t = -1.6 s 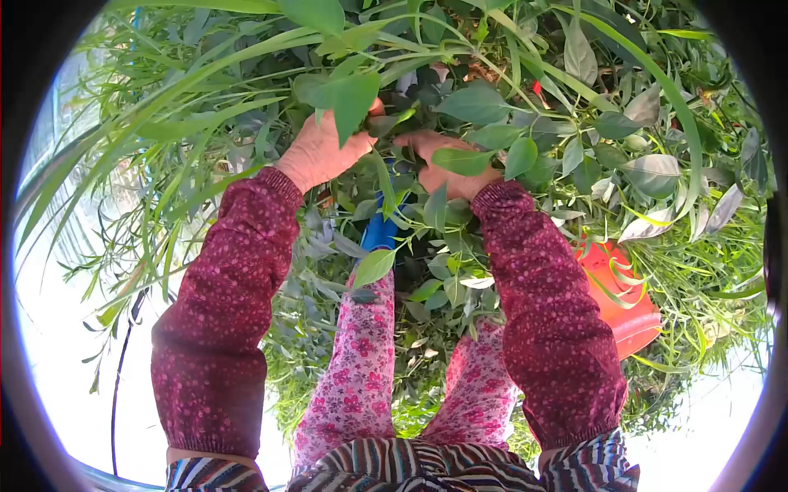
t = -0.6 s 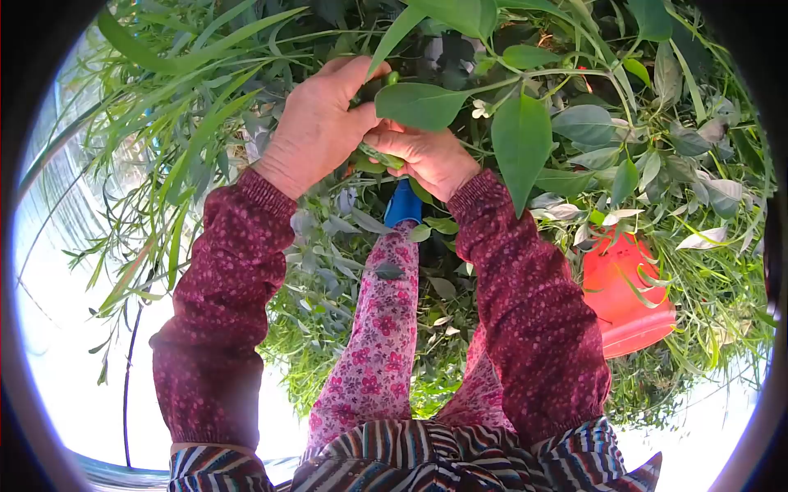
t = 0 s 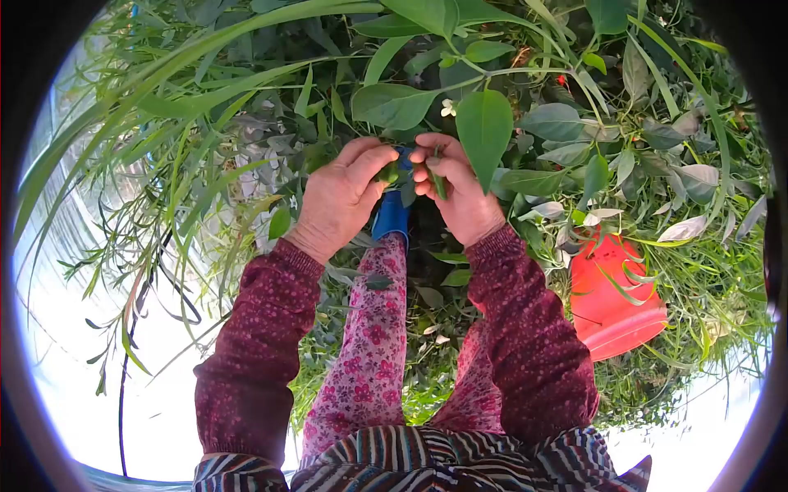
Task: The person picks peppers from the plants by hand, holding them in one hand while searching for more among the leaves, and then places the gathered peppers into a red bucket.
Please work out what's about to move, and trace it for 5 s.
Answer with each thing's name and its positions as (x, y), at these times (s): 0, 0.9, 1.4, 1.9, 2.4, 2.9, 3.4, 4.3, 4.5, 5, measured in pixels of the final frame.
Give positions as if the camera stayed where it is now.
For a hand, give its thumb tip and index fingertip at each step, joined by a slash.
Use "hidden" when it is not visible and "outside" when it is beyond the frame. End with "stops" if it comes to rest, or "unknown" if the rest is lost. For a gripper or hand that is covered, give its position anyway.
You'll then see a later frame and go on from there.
glossy green pepper: (387, 172) (385, 142) hidden hidden hidden hidden hidden hidden hidden hidden
left hand: (379, 182)/(389, 152) (402, 172)/(400, 141) (521, 192)/(544, 152) (461, 109)/(454, 89) (348, 165)/(358, 145) (345, 186)/(361, 170) (345, 208)/(367, 190) (331, 153)/(341, 135) (381, 140)/(386, 125) (340, 44)/(335, 9)
right hand: (439, 164)/(426, 144) (403, 131)/(401, 108) (541, 134)/(512, 107) (616, 172)/(601, 141) (599, 183)/(583, 151) (479, 169)/(474, 153) (456, 189)/(453, 169) (345, 168)/(336, 146) (347, 158)/(341, 140) (362, 169)/(355, 155)

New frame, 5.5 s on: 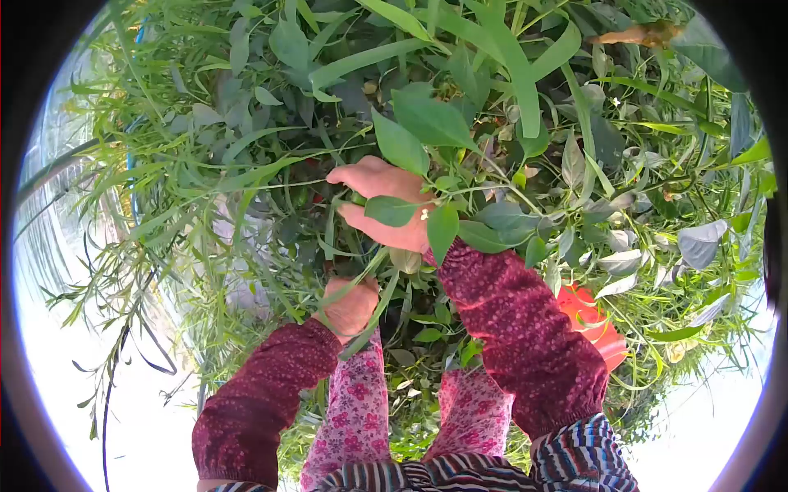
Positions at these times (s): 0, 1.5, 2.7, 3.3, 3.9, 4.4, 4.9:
bunch of green peppers: hidden (585, 234) (608, 269) (596, 272) stops
small green pepper: hidden hidden (408, 46) (378, 70) (248, 51) hidden hidden
left hand: (359, 296)/(359, 287) (408, 76)/(394, 53) (415, 53)/(401, 45) (390, 52)/(388, 54) (246, 28)/(258, 41) (406, 90)/(403, 82) (431, 51)/(424, 44)
right hand: (350, 215)/(340, 190) (621, 229)/(619, 197) (639, 266)/(637, 210) (625, 271)/(626, 219) (628, 266)/(625, 211) (625, 265)/(619, 208) (625, 266)/(618, 211)

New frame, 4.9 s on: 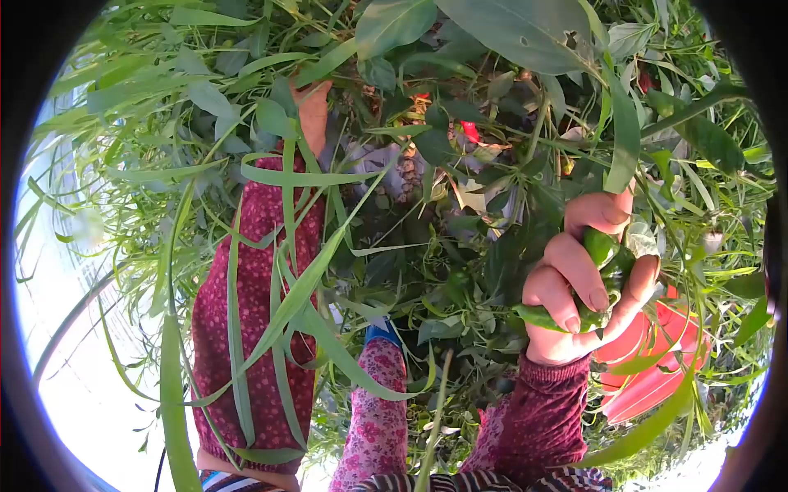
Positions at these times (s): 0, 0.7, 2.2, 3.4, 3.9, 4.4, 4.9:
bunch of green peppers: (593, 283) (571, 258) (468, 370) (482, 384) (483, 386) (486, 386) (494, 384)
left hand: (324, 76)/(318, 72) (253, 133)/(256, 133) (370, 91)/(365, 90) (353, 126)/(352, 122) (346, 115)/(353, 104) (397, 76)/(415, 79) (403, 89)/(421, 91)
right hand: (655, 264)/(615, 157) (616, 259)/(571, 173) (486, 386)/(435, 326) (486, 368)/(439, 332) (485, 366)/(447, 334) (487, 363)/(455, 331) (494, 360)/(467, 332)

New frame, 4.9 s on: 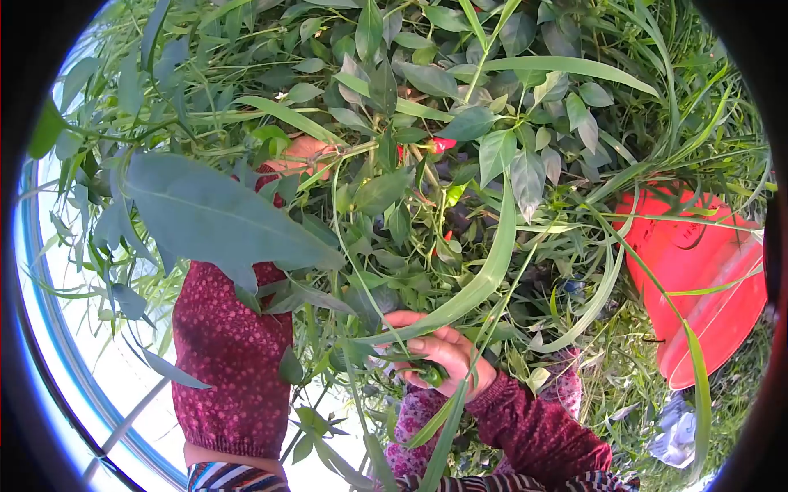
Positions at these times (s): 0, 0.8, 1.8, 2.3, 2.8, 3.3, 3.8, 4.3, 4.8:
bunch of small green peppers: hidden hidden hidden hidden hidden hidden hidden (420, 277) (418, 327)
left hand: (316, 153)/(337, 143) (304, 231)/(328, 217) (732, 363)/(746, 336) (745, 264)/(735, 250) (486, 203)/(493, 158) (387, 253)/(403, 236) (349, 271)/(374, 252) (353, 282)/(376, 273) (370, 276)/(380, 272)
right hand: (413, 344)/(389, 321) (417, 346)/(393, 323) (725, 364)/(720, 344) (671, 362)/(690, 344) (665, 347)/(677, 330) (602, 425)/(628, 406) (610, 312)/(605, 258) (445, 297)/(445, 273) (426, 341)/(435, 331)

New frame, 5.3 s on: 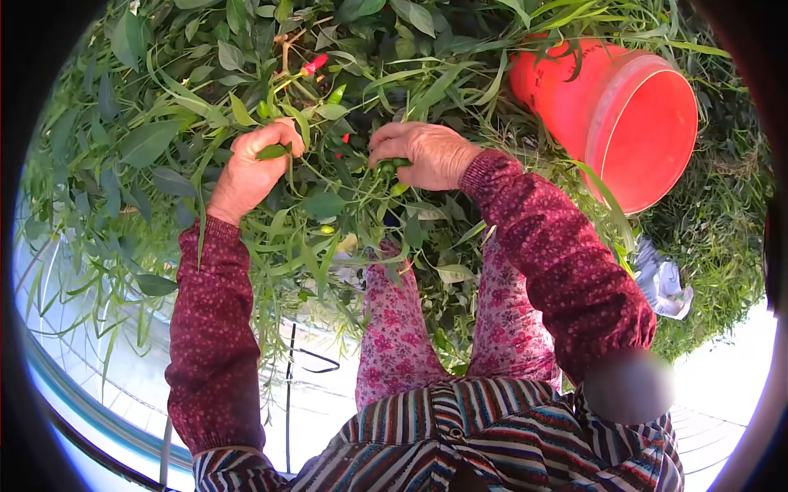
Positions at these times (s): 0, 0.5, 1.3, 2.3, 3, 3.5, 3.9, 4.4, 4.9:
bunch of small green peppers: (392, 166) (414, 230) hidden hidden hidden (363, 152) (389, 111) (386, 135) (379, 138)
slim green pepper: (273, 151) (288, 152) hidden hidden hidden (315, 90) hidden hidden hidden
left hand: (281, 162)/(291, 153) (291, 155)/(295, 150) (384, 70)/(387, 62) (317, 63)/(319, 62) (320, 80)/(322, 74) (314, 92)/(313, 78) (370, 134)/(372, 94) (324, 103)/(324, 104) (348, 46)/(355, 46)
right hand: (406, 171)/(379, 158) (417, 255)/(405, 228) (352, 201)/(343, 173) (336, 212)/(329, 185) (332, 207)/(330, 185) (352, 159)/(351, 148) (380, 109)/(378, 100) (369, 130)/(366, 120) (365, 138)/(361, 129)

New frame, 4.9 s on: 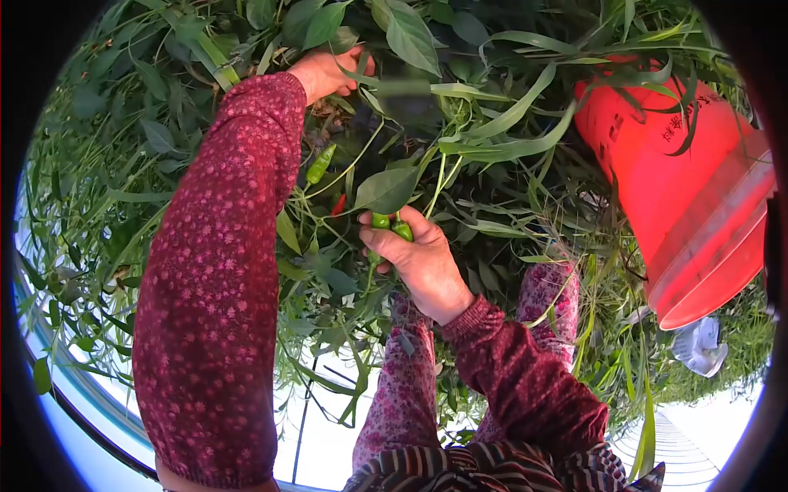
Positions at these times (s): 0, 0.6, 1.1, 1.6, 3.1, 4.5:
bunch of small green peppers: (389, 230) (392, 236) (388, 232) (405, 216) (353, 284) (541, 186)
left hand: (361, 70)/(372, 69) (346, 126)/(344, 120) (344, 117)/(344, 110) (331, 107)/(342, 104) (385, 100)/(389, 84) (356, 241)/(363, 214)
right hand: (368, 235)/(366, 216) (364, 240)/(361, 221) (363, 237)/(362, 220) (388, 211)/(385, 203) (349, 301)/(345, 280) (571, 160)/(560, 144)

